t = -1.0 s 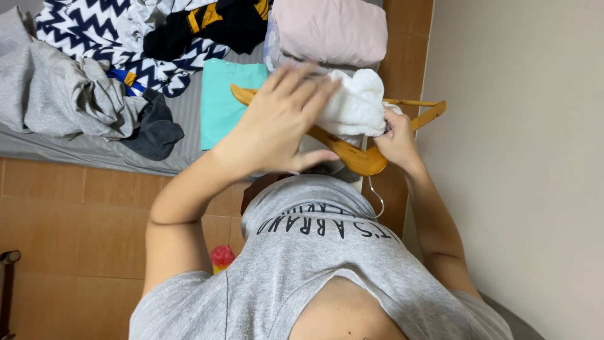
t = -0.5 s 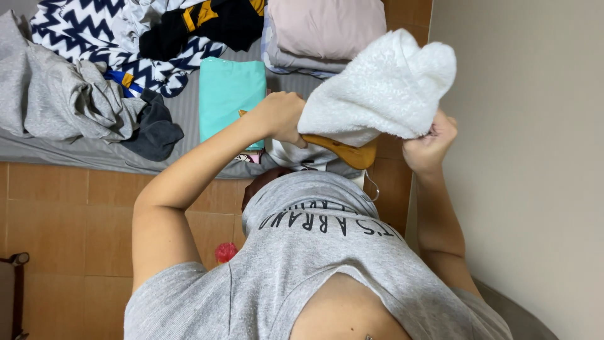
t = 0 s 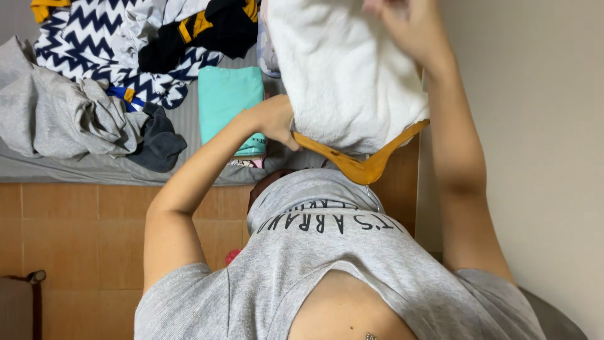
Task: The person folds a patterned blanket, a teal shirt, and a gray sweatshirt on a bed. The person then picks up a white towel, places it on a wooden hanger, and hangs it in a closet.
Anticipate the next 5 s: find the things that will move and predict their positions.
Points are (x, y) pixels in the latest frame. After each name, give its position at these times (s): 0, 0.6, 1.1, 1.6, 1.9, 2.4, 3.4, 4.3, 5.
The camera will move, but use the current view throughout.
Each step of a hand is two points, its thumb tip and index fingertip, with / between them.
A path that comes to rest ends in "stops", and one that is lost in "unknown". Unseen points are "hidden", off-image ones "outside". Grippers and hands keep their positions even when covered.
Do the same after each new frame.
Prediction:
white towel: (347, 76) (376, 96) (375, 70) (372, 94) (374, 131) (339, 189) outside outside outside
wooden hanger: (361, 165) (404, 96) (455, 9) (461, 18) (450, 74) (350, 145) outside outside outside
left hand: (297, 149)/(308, 120) (302, 104)/(277, 83) (326, 74)/(314, 39) (294, 58)/(292, 48) (303, 120)/(260, 66) (287, 195)/(286, 182) outside outside outside
right hand: (370, 5)/(371, 4) (409, 103)/(426, 95) (461, 29)/outside (484, 42)/(506, 34) (489, 96)/(509, 70) (375, 138)/(383, 127) outside outside outside

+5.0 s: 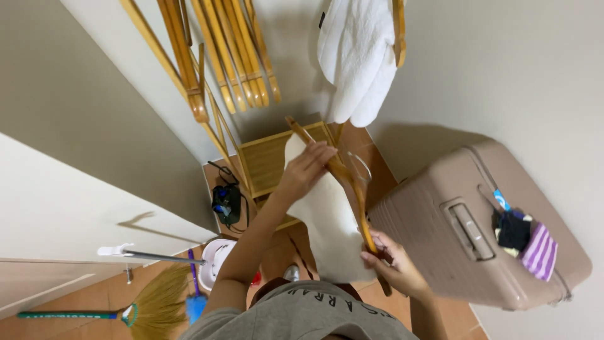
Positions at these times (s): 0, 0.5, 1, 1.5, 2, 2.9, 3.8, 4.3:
white towel: (328, 217) (353, 146) (328, 22) (340, 30) (341, 42) hidden hidden hidden
wooden hanger: (347, 189) (361, 97) outside outside outside hidden hidden hidden
left hand: (333, 168)/(337, 151) (348, 111)/(334, 87) (382, 82)/(353, 28) (363, 77)/(343, 34) (356, 101)/(330, 79) outside outside outside
right hand: (362, 254)/(359, 234) (361, 113)/(352, 102) outside (362, 16)/(360, 4) (376, 75)/(375, 63) outside outside outside

